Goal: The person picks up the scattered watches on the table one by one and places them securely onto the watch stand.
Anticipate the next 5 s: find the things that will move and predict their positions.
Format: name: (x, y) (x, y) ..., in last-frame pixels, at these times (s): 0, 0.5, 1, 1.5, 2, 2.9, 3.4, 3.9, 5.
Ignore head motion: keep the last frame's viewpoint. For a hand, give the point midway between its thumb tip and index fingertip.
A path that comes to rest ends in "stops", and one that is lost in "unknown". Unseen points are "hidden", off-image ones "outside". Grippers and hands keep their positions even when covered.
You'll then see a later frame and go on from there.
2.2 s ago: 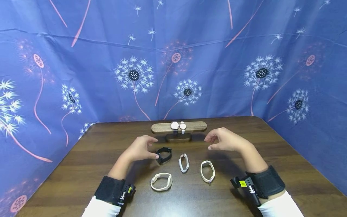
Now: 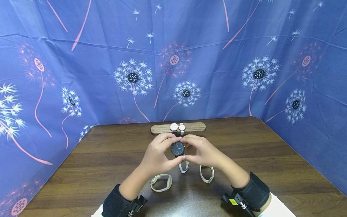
black watch: (177, 148) (181, 148) (180, 147) (158, 133) (146, 130) (148, 128) (152, 129) (155, 129) (163, 128)
left hand: (186, 149) (186, 150) (184, 149) (162, 134) (150, 131) (151, 129) (154, 129) (158, 130) (166, 129)
right hand: (183, 151) (184, 150) (183, 149) (203, 130) (213, 127) (205, 127) stops

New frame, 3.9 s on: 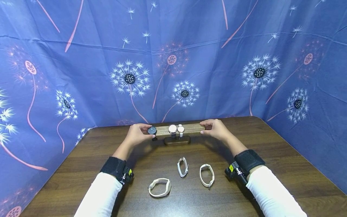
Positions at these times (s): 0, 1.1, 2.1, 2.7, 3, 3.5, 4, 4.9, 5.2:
black watch: (152, 131) (160, 130) stops
left hand: (156, 132) (165, 131) (167, 131) (167, 131) (165, 131) (158, 133) (152, 137) (156, 143) (158, 145)
right hand: (204, 129) (204, 129) (204, 129) (204, 129) (204, 129) (207, 130) (210, 136) (207, 167) (209, 170)

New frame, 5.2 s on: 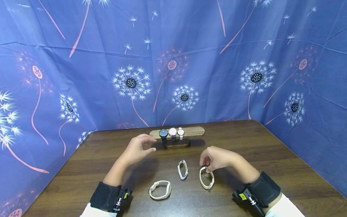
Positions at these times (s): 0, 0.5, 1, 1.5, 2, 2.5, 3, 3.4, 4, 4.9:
cream watch with white face: (207, 178) (207, 178) (202, 169) (185, 154) (180, 148) (179, 146) (177, 136) (178, 139) stops
left hand: (158, 147) (159, 147) (165, 148) (180, 142) (184, 141) (184, 142) (180, 138) (182, 141) stops
right hand: (209, 171) (210, 171) (204, 161) (188, 147) (184, 142) (185, 139) (182, 139) stops

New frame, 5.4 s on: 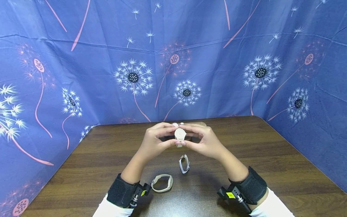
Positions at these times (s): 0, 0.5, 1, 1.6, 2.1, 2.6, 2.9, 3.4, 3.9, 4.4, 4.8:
cream watch with white face: (180, 135) (183, 134) (203, 123) (215, 125) (211, 126) (207, 126) (206, 126) (206, 127) (205, 126) (203, 127) (202, 126)
left hand: (181, 137) (178, 134) (159, 128) (152, 130) (153, 129) stops
right hand: (184, 137) (187, 134) (207, 123) (219, 125) (215, 125) (211, 126) (210, 126) (210, 127) (209, 126) (206, 127) (205, 127)

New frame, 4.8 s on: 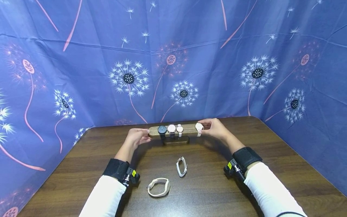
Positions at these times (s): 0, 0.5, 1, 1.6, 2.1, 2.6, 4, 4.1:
cream watch with white face: (199, 128) (197, 128) (195, 128) (192, 129) (189, 129) stops
right hand: (202, 129) (200, 129) (198, 129) (194, 129) (192, 130) stops

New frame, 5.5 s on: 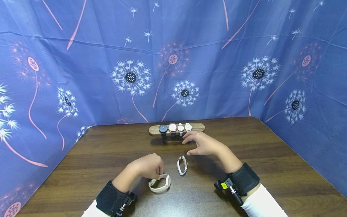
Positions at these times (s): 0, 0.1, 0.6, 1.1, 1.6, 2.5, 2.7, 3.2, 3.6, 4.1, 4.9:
cream watch with white face: (160, 183) (160, 184) (166, 176) (171, 145) (176, 137) (177, 136) (179, 134) (178, 133) (178, 133) (172, 130) (150, 125)
left hand: (161, 179) (161, 178) (168, 170) (172, 139) (175, 128) (178, 131) (178, 132) (183, 135) (182, 136) (176, 132) (153, 126)
right hand: (188, 150) (188, 151) (186, 152) (182, 144) (179, 139) (180, 138) (182, 136) (183, 133) (182, 134) (183, 133) (200, 123)

